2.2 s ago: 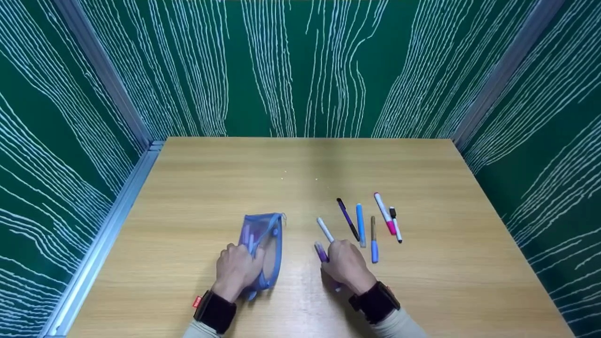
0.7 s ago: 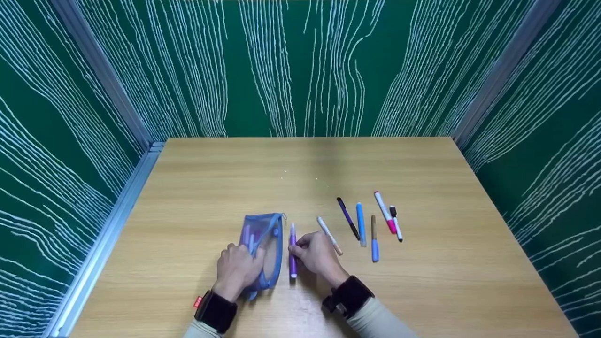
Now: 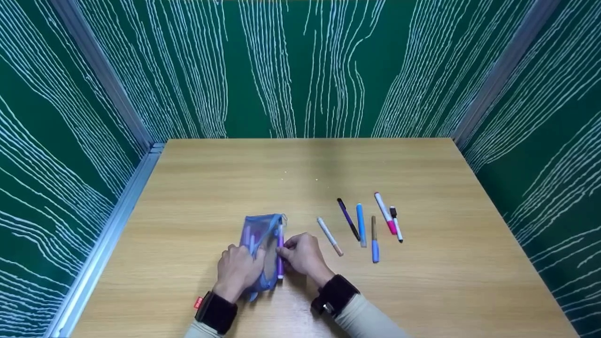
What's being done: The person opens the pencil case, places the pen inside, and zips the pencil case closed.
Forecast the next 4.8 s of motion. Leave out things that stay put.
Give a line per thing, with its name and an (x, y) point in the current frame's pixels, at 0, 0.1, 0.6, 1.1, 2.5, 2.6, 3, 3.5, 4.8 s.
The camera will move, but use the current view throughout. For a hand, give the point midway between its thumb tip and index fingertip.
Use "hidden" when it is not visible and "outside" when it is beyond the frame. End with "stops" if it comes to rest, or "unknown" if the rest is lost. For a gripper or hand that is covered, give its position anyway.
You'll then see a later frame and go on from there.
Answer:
right hand: (290, 250) (287, 250) (279, 252) (274, 255) (292, 245) (298, 243) (320, 237) (338, 235) (349, 236)

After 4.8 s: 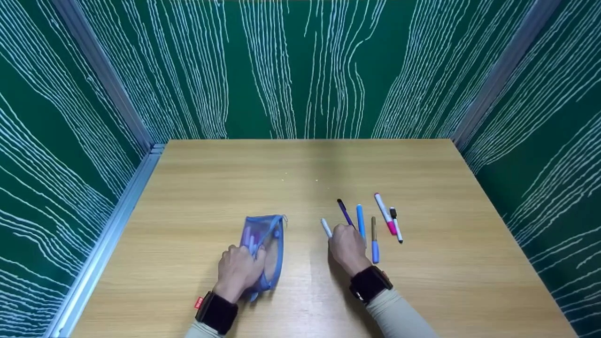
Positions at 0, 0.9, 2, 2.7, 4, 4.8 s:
white marker with pale pink cap: (329, 233) (321, 235) (291, 248) (272, 255) hidden hidden
right hand: (349, 237) (331, 238) (301, 249) (283, 255) (270, 256) (287, 246)

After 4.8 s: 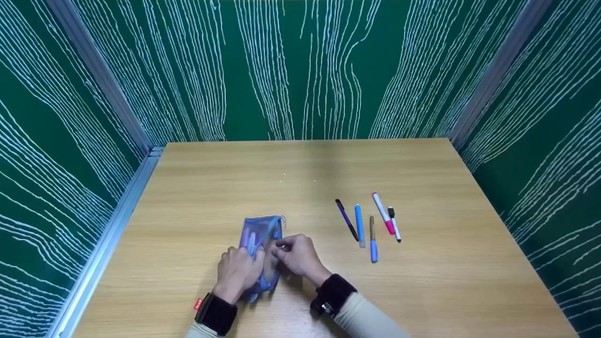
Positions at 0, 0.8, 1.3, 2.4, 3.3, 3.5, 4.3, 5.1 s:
thin purple and black pen: (347, 221) (347, 221) (347, 221) (347, 221) (344, 213) (343, 213) (337, 222) (324, 237)
right hand: (286, 246) (318, 239) (338, 230) (360, 220) (365, 219) (363, 221) (351, 234) (336, 244)

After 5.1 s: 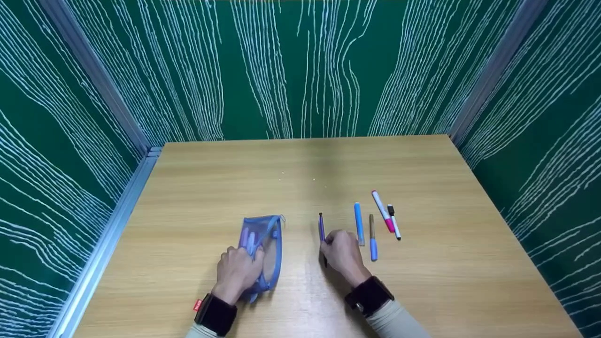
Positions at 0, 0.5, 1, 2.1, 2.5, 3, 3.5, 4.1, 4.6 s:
thin purple and black pen: (323, 238) (316, 243) (303, 251) (274, 255) (266, 256) (265, 259) hidden hidden hidden
right hand: (336, 243) (327, 246) (315, 251) (286, 256) (279, 257) (281, 256) (289, 251) (311, 247) (327, 241)

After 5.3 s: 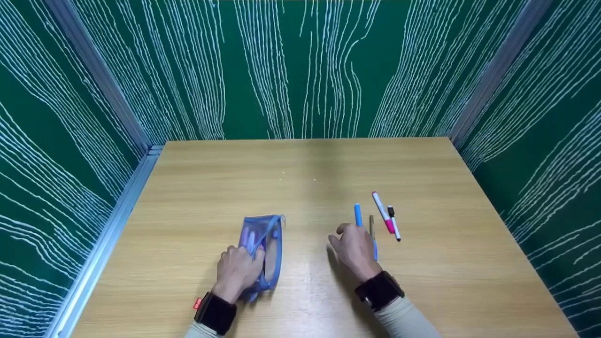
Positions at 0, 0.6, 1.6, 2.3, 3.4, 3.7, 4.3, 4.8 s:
light blue marker: (359, 217) (359, 217) (358, 219) (358, 218) (349, 225) (341, 231) (328, 237) (316, 240)
right hand: (345, 233) (362, 226) (376, 227) (375, 228) (358, 234) (351, 237) (337, 242) (326, 245)

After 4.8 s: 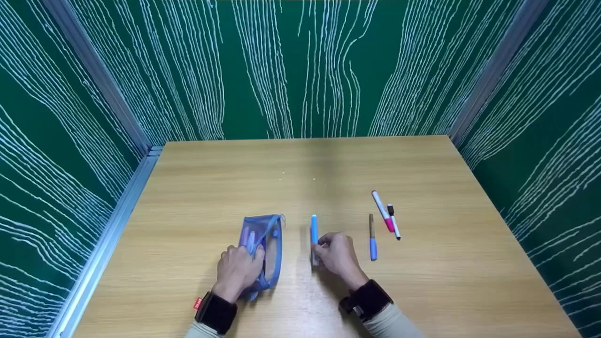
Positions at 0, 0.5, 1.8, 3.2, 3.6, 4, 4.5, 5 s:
light blue marker: (315, 239) (302, 242) (269, 251) (257, 245) hidden hidden hidden hidden
right hand: (326, 244) (313, 246) (282, 257) (280, 253) (292, 247) (310, 243) (338, 237) (367, 228)

